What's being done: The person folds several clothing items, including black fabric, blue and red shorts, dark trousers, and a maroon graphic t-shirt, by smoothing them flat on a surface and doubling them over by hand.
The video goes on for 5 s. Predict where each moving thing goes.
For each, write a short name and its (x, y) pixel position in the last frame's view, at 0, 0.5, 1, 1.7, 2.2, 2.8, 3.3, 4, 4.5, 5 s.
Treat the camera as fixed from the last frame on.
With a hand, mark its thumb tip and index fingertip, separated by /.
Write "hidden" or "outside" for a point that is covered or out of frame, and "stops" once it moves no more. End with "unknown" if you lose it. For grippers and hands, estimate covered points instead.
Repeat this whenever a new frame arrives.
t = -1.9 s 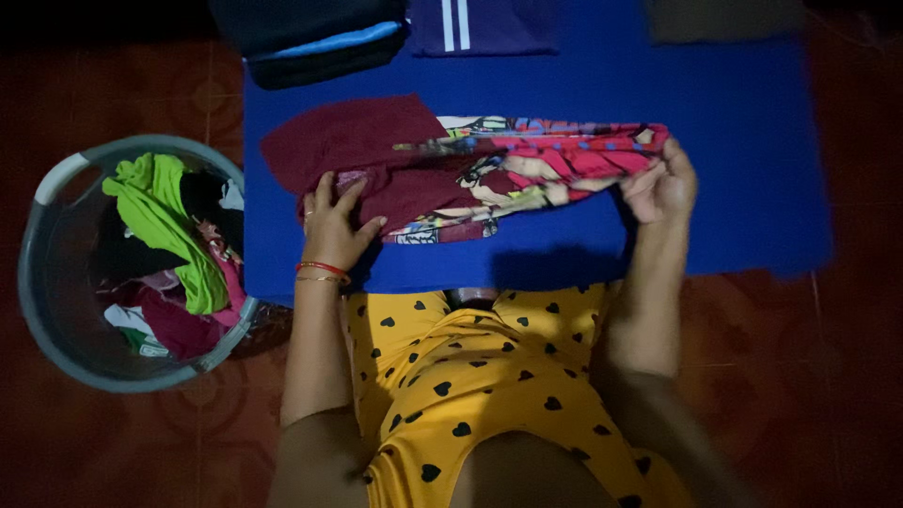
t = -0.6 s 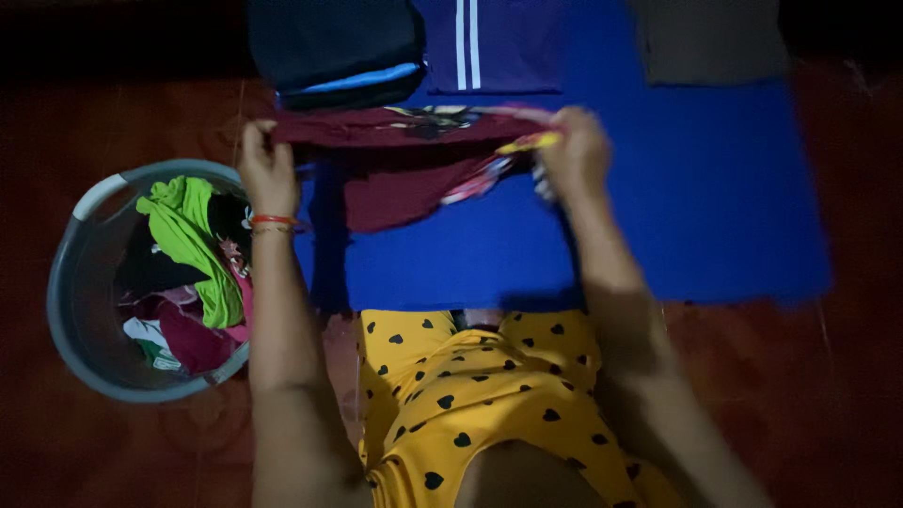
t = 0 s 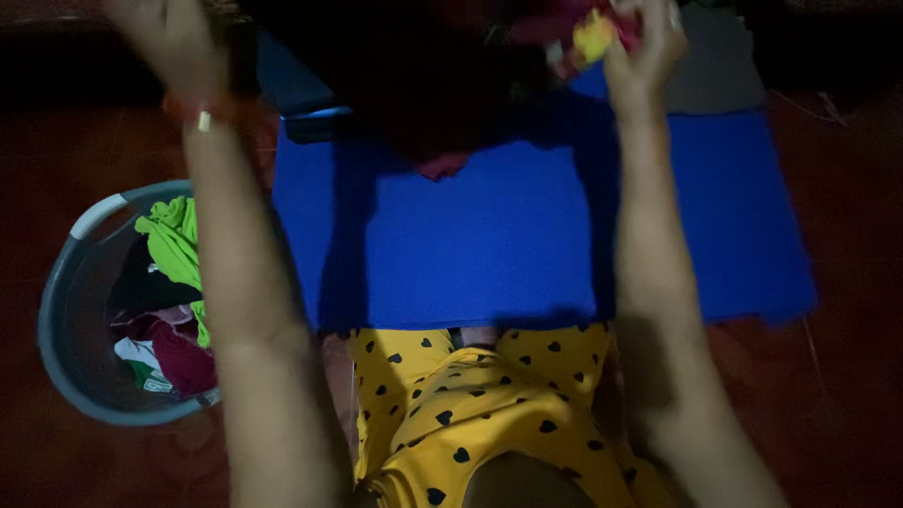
maroon graphic t-shirt: (430, 63) (428, 179) (420, 180) (487, 223) (477, 213) (505, 248) (487, 235) (490, 220) (504, 212) (488, 212)
left hand: (236, 37)/(235, 13) (280, 251)/(273, 247) (269, 251)/(266, 249) (328, 297)/(324, 275) (388, 186)/(374, 177) (374, 296)/(373, 279) (436, 203)/(431, 190) (370, 287)/(382, 271) (380, 255)/(384, 239) (381, 259)/(389, 247)
right hand: (617, 34)/(632, 8) (628, 216)/(636, 213) (572, 245)/(577, 240) (695, 233)/(693, 225) (578, 149)/(586, 149) (662, 255)/(664, 249) (607, 195)/(618, 196) (658, 235)/(661, 225) (663, 257)/(660, 248) (621, 208)/(631, 200)

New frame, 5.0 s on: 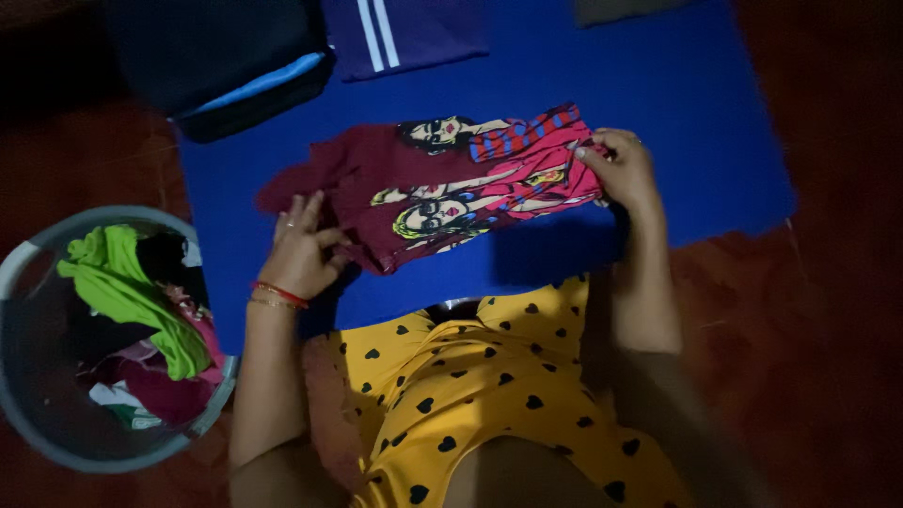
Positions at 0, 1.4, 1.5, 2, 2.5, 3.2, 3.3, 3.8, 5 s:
maroon graphic t-shirt: (440, 186) (472, 175) (454, 163) (401, 64) (426, 167) (428, 184) (421, 189) (423, 194) (455, 192)
left hand: (338, 258)/(344, 244) (269, 218)/(254, 208) (223, 216)/(207, 207) (85, 60)/(82, 46) (280, 289)/(268, 273) (303, 295)/(297, 292) (289, 266)/(287, 269) (288, 196)/(291, 175) (253, 179)/(247, 185)
right hand: (581, 154)/(591, 143) (702, 80)/(702, 78) (704, 71)/(704, 68) outside (631, 163)/(627, 154) (656, 148)/(644, 141) (628, 116)/(628, 109) (584, 68)/(590, 79) (497, 105)/(503, 81)

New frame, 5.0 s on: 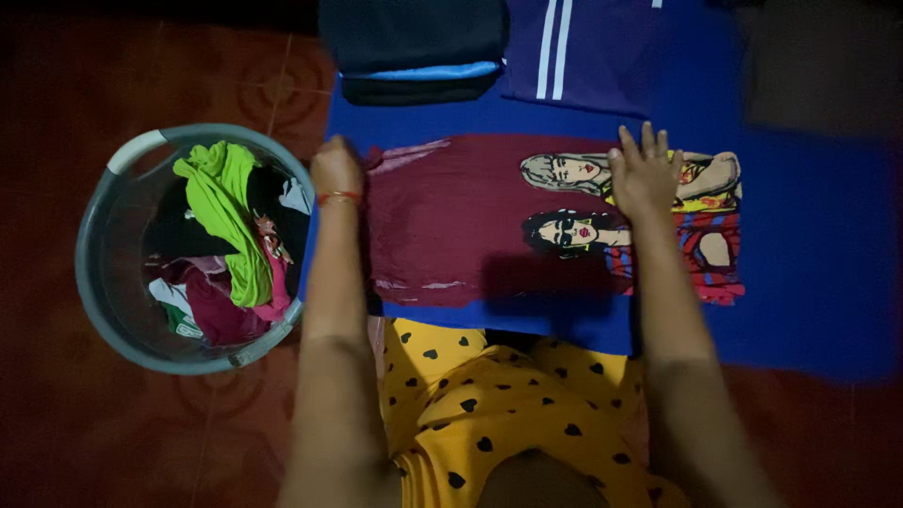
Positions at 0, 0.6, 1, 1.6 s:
left hand: (355, 143)/(347, 147) (353, 136)/(354, 132) (358, 196)/(355, 184) (395, 295)/(396, 265)
right hand: (614, 148)/(624, 127) (701, 158)/(715, 138) (601, 199)/(604, 182) (479, 293)/(468, 263)

